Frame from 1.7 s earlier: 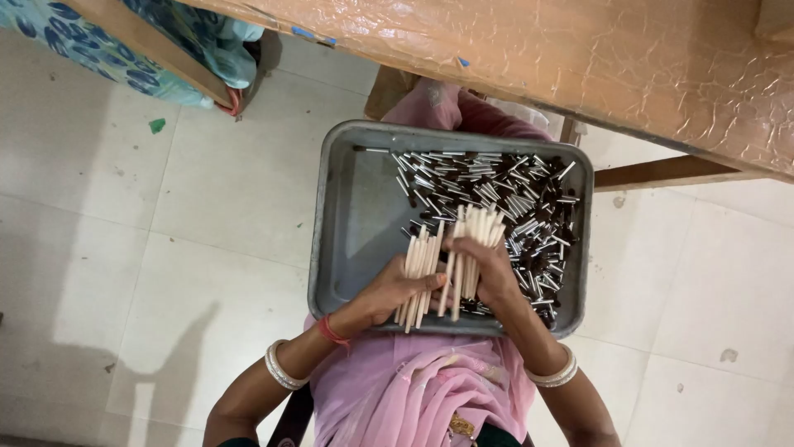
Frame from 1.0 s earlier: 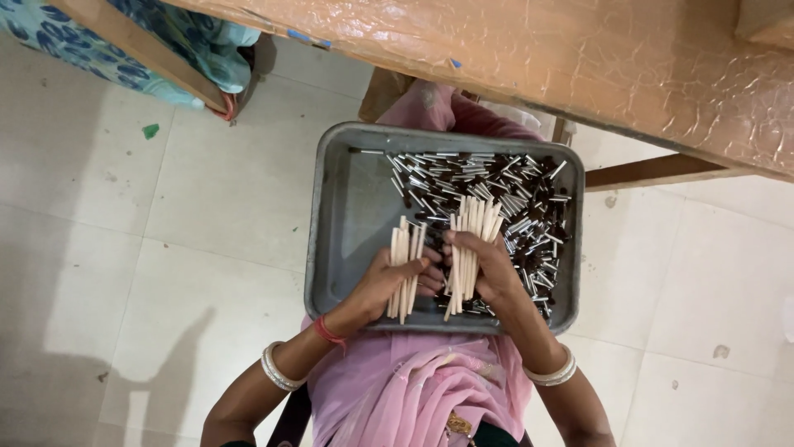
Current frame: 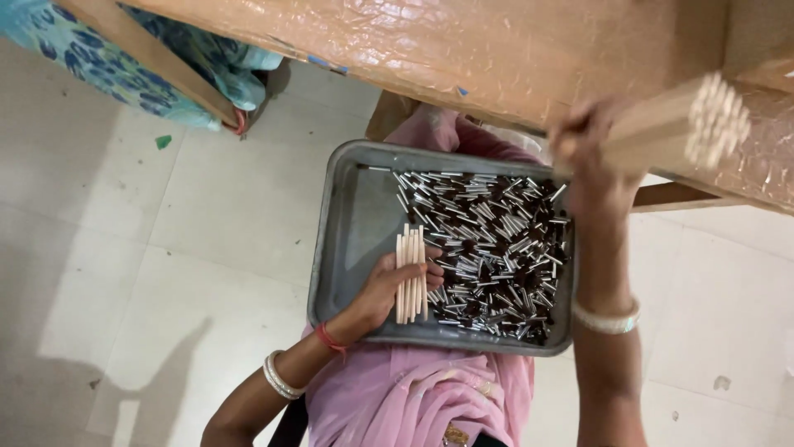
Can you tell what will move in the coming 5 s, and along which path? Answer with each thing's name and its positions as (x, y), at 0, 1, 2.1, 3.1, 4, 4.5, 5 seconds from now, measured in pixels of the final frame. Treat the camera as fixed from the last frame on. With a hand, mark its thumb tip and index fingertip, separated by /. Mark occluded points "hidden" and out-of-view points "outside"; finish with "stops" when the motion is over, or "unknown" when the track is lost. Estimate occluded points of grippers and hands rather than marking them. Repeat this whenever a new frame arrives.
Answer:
large bundle of wooden sticks: (658, 130) (480, 302) (529, 273) (515, 245) (531, 251) (476, 243) (501, 235)
left hand: (424, 264)/(437, 253) (421, 255)/(429, 246) (420, 264)/(436, 252) (417, 254)/(437, 248) (422, 266)/(436, 248) (435, 271)/(445, 271) (418, 249)/(439, 253)
right hand: (581, 131)/(581, 126) (490, 290)/(476, 285) (472, 271)/(483, 258) (492, 244)/(490, 232) (482, 266)/(495, 247) (443, 260)/(450, 247) (467, 244)/(473, 225)

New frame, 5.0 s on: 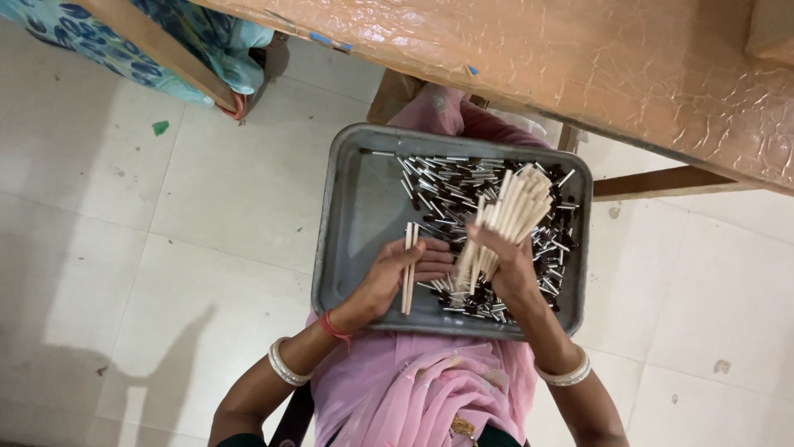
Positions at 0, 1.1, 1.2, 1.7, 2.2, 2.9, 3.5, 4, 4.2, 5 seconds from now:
large bundle of wooden sticks: (506, 226) (528, 215) (476, 278) (461, 279) (465, 227) outside (615, 34) outside outside outside
small bunch of wooden sticks: (409, 268) (405, 262) (407, 263) (394, 249) hidden hidden hidden hidden hidden hidden
left hand: (421, 240)/(443, 244) (405, 230)/(426, 231) (409, 231)/(428, 232) (397, 222)/(410, 204) (414, 240)/(426, 191) (434, 247)/(445, 237) (574, 12)/outside outside (646, 1)/outside (605, 52)/outside
right hand: (472, 235)/(478, 216) (510, 195)/(496, 184) (461, 259)/(450, 245) (424, 273)/(435, 260) (427, 268)/(428, 229) (587, 24)/outside (600, 51)/outside outside outside outside

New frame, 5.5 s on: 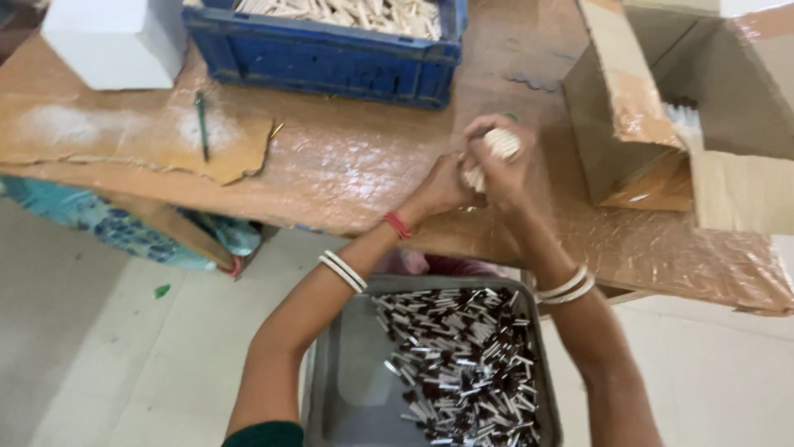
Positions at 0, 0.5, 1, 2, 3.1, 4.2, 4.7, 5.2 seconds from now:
large bundle of wooden sticks: (491, 156) (466, 181) (149, 42) (141, 56) (184, 76) (407, 374) (368, 344) (372, 360)
white box: (118, 35) (39, 79) (18, 47) outside (61, 76) hidden hidden hidden
left hand: (491, 207)/(493, 168) (140, 115)/(14, 82) (66, 102)/(29, 117) (30, 131)/(30, 140) (157, 110)/(19, 109) (401, 379)/(420, 384) (388, 344)/(388, 339) (390, 363)/(392, 361)
right hand: (469, 139)/(470, 135) (455, 149)/(456, 143) outside (105, 19)/(96, 13) (138, 21)/(136, 11) (412, 436)/(402, 430) (415, 329)/(404, 305) (441, 336)/(434, 326)

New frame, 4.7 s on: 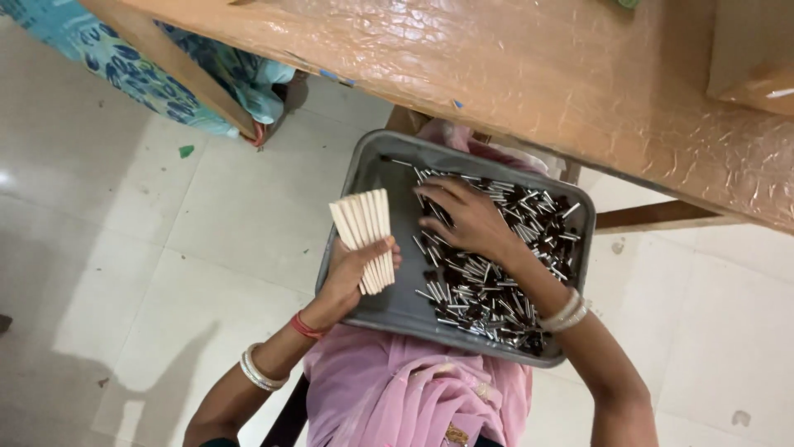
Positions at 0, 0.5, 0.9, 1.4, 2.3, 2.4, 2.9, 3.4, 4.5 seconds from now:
large bundle of wooden sticks: (367, 240) (371, 254) (365, 252) (363, 253) (352, 240) (353, 239) (362, 236) (362, 240) (397, 276)
left hand: (389, 243)/(390, 236) (389, 259)/(392, 256) (387, 253)/(387, 248) (385, 254)/(386, 251) (378, 243)/(376, 232) (377, 242)/(375, 227) (388, 251)/(384, 235) (387, 247)/(385, 240) (414, 290)/(418, 284)
right hand: (421, 229)/(412, 202) (449, 238)/(442, 226) (453, 262)/(454, 249) (436, 305)/(434, 297) (378, 299)/(378, 291) (380, 300)/(374, 291) (393, 289)/(388, 282) (423, 258)/(409, 237) (472, 240)/(467, 241)

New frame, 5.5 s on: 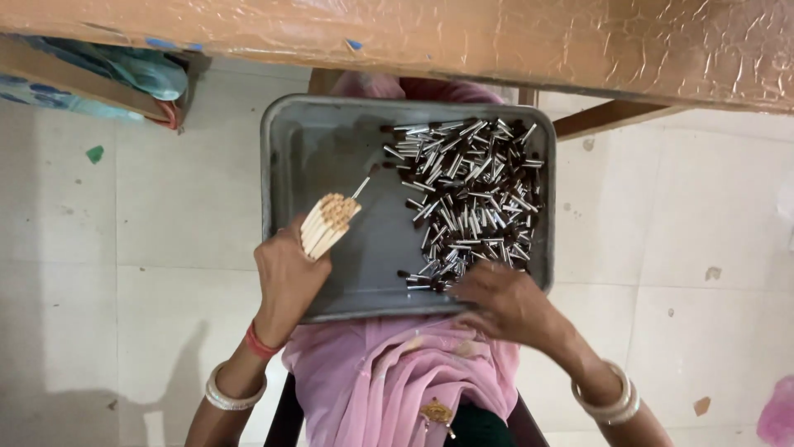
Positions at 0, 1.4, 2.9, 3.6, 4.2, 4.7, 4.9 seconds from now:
large bundle of wooden sticks: (325, 228) (342, 251) (323, 241) (347, 261) (362, 250) (292, 229) (329, 252)
wooden-handled paintbrush: (356, 195) (258, 204) stops
wooden-handled paintbrush: hidden (362, 257) (328, 209) (268, 232) stops
wooden-handled paintbrush: hidden hidden hidden (368, 257) (373, 229) (317, 219) (282, 212)
left hand: (321, 241)/(316, 223) (368, 252)/(369, 247) (343, 252)/(333, 228) (371, 271)/(376, 265) (368, 265)/(362, 243) (335, 238)/(322, 220) (352, 253)/(350, 233)
right hand: (455, 318)/(451, 293) (431, 245)/(414, 234) (394, 170)/(390, 152) (415, 216)/(413, 210) (396, 217)/(393, 211) (353, 245)/(340, 204) (407, 206)/(394, 191)

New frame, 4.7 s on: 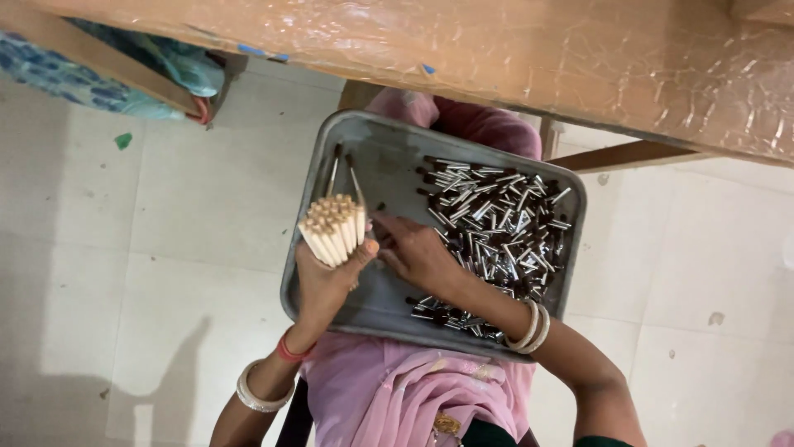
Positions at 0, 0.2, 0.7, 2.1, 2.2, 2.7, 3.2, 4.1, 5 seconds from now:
large bundle of wooden sticks: (333, 232) (363, 258) (377, 272) (381, 275) (381, 276) (365, 258) (382, 271) (387, 276) (372, 265)
wooden-handled paintbrush: (370, 226) (336, 217) stops
wooden-handled paintbrush: hidden hidden hidden (417, 287) (415, 287) (401, 258) (328, 219) stops
wooden-handled paintbrush: hidden hidden hidden hidden hidden hidden hidden (416, 278) (384, 218)
left hand: (373, 246)/(361, 227) (386, 263)/(384, 242) (401, 280)/(402, 269) (401, 299)/(404, 287) (399, 301)/(405, 288) (370, 272)/(362, 246) (401, 286)/(404, 266) (411, 291)/(409, 277) (398, 281)/(396, 267)
right hand: (383, 254)/(375, 213) (442, 223)/(431, 207) (489, 220)/(471, 209) (462, 248)/(454, 248) (457, 251)/(451, 250) (442, 223)/(427, 212) (455, 234)/(451, 226) (445, 246)/(437, 238) (453, 258)/(453, 248)

